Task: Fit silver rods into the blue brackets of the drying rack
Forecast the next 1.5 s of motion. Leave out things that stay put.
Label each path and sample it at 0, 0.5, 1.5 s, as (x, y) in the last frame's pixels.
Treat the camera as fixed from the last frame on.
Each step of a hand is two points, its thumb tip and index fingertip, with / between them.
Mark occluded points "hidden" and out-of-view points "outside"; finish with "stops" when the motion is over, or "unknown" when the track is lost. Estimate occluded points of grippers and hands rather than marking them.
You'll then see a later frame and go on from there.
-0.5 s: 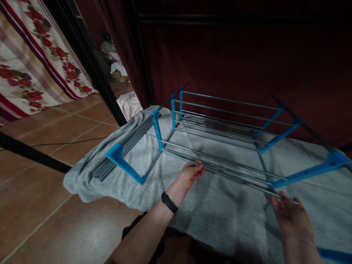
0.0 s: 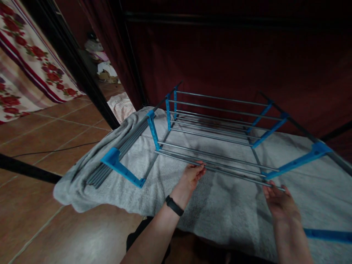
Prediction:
silver metal rod: (215, 170) (199, 165) (195, 166)
left hand: (205, 166)/(201, 164) (200, 168)/(197, 164) (211, 171)/(209, 168)
right hand: (271, 189)/(282, 187) (258, 176)/(266, 176) (249, 176)/(253, 177)

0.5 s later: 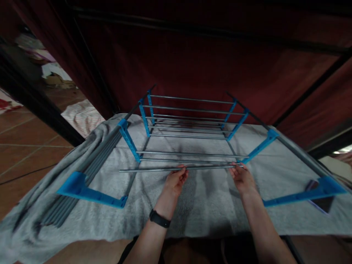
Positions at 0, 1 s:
left hand: (186, 170)/(182, 167) (196, 171)/(194, 168)
right hand: (235, 166)/(241, 164) (228, 167)/(232, 167)

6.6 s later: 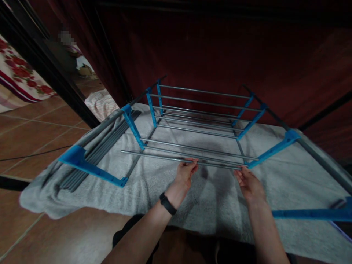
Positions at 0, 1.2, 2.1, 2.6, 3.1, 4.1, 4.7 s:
silver metal rod: (181, 160) (169, 158) (190, 156) (189, 148) (171, 95) (196, 159) (188, 161)
left hand: (197, 161)/(192, 161) (202, 165)/(196, 164) (190, 155)/(186, 156) (198, 152)/(195, 146) (181, 135)/(178, 120) (195, 162)/(196, 160) (190, 164)/(194, 161)
right hand: (241, 169)/(244, 168) (221, 170)/(223, 168) (247, 176)/(248, 174) (242, 174)/(242, 172) (232, 168)/(229, 168) (239, 164)/(240, 163) (247, 162)/(248, 166)

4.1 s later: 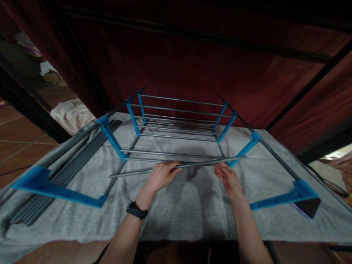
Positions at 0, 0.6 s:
silver metal rod: (180, 166) (173, 169)
right hand: (220, 166)/(221, 165) (226, 163)/(228, 167)

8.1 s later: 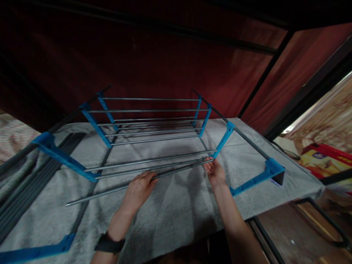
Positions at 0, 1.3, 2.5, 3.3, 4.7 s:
silver metal rod: (155, 177) (157, 173) (156, 174) (160, 168) (169, 160)
left hand: (155, 179)/(156, 177) (158, 175)/(159, 171) (161, 176)/(162, 172) (153, 172)/(154, 169) (117, 167)/(123, 162)
right hand: (213, 158)/(212, 159) (207, 154)/(209, 157) (200, 156)/(201, 156) (203, 156)/(205, 156) (209, 154)/(209, 153)

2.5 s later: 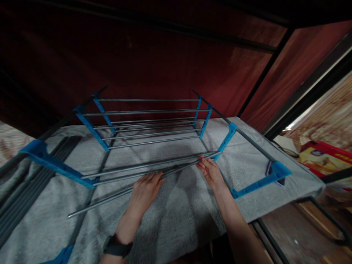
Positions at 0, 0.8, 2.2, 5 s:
silver metal rod: (157, 178) (161, 172) (170, 163) (158, 168)
left hand: (163, 180)/(163, 175) (154, 176)/(155, 172) (117, 173)/(123, 167) (84, 188)/(81, 184)
right hand: (203, 158)/(203, 158) (205, 158)/(207, 158) (211, 155)/(211, 154) (213, 151)/(217, 153)

